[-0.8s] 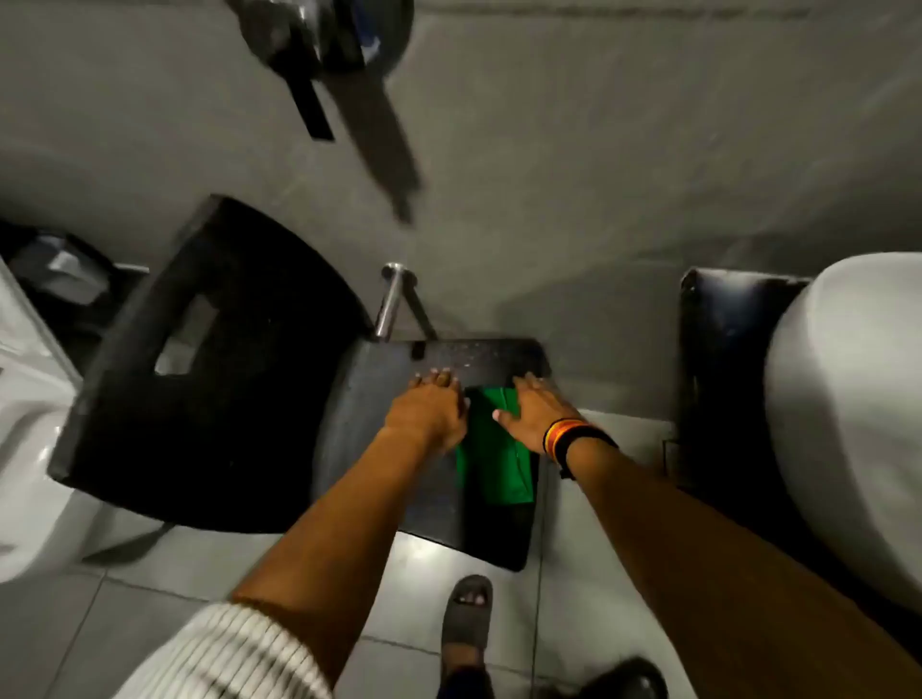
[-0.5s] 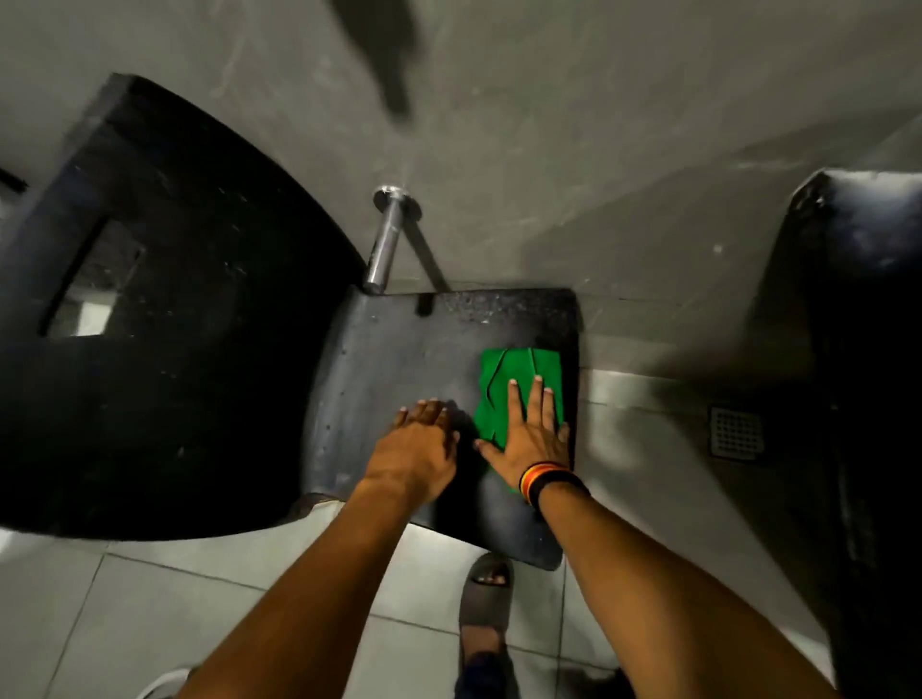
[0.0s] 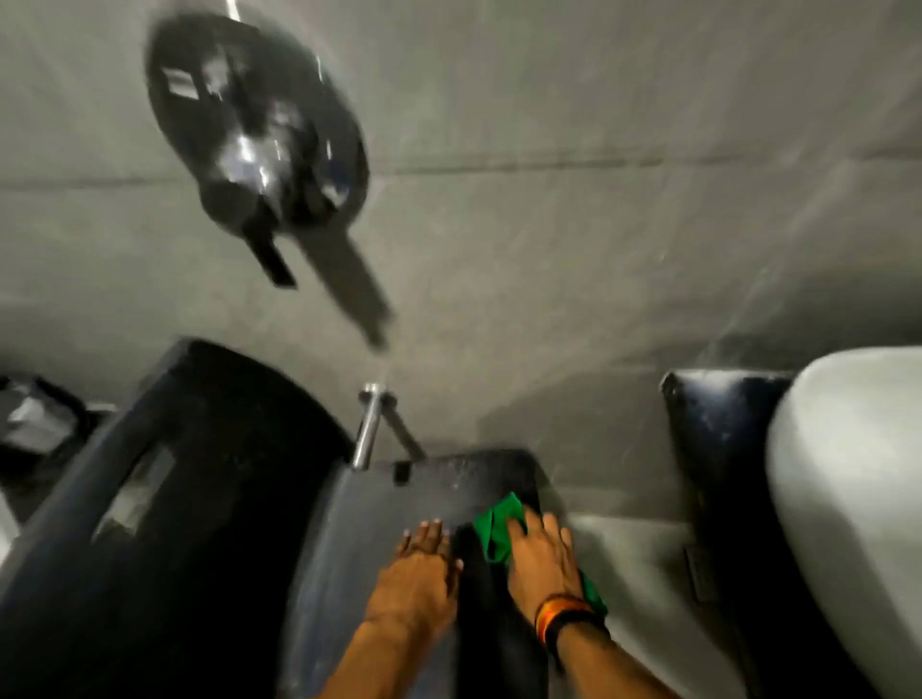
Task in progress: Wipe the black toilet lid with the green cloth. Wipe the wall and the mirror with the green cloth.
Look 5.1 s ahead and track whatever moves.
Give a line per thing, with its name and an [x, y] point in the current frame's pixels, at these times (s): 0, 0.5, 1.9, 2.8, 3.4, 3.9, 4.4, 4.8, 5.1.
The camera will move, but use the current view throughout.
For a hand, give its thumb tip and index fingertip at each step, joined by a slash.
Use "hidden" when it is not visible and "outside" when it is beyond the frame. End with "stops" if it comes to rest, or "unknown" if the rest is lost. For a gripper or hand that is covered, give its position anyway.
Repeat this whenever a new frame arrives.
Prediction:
left hand: [454, 556]/[445, 520] outside unknown
right hand: [524, 559]/[508, 514] outside unknown

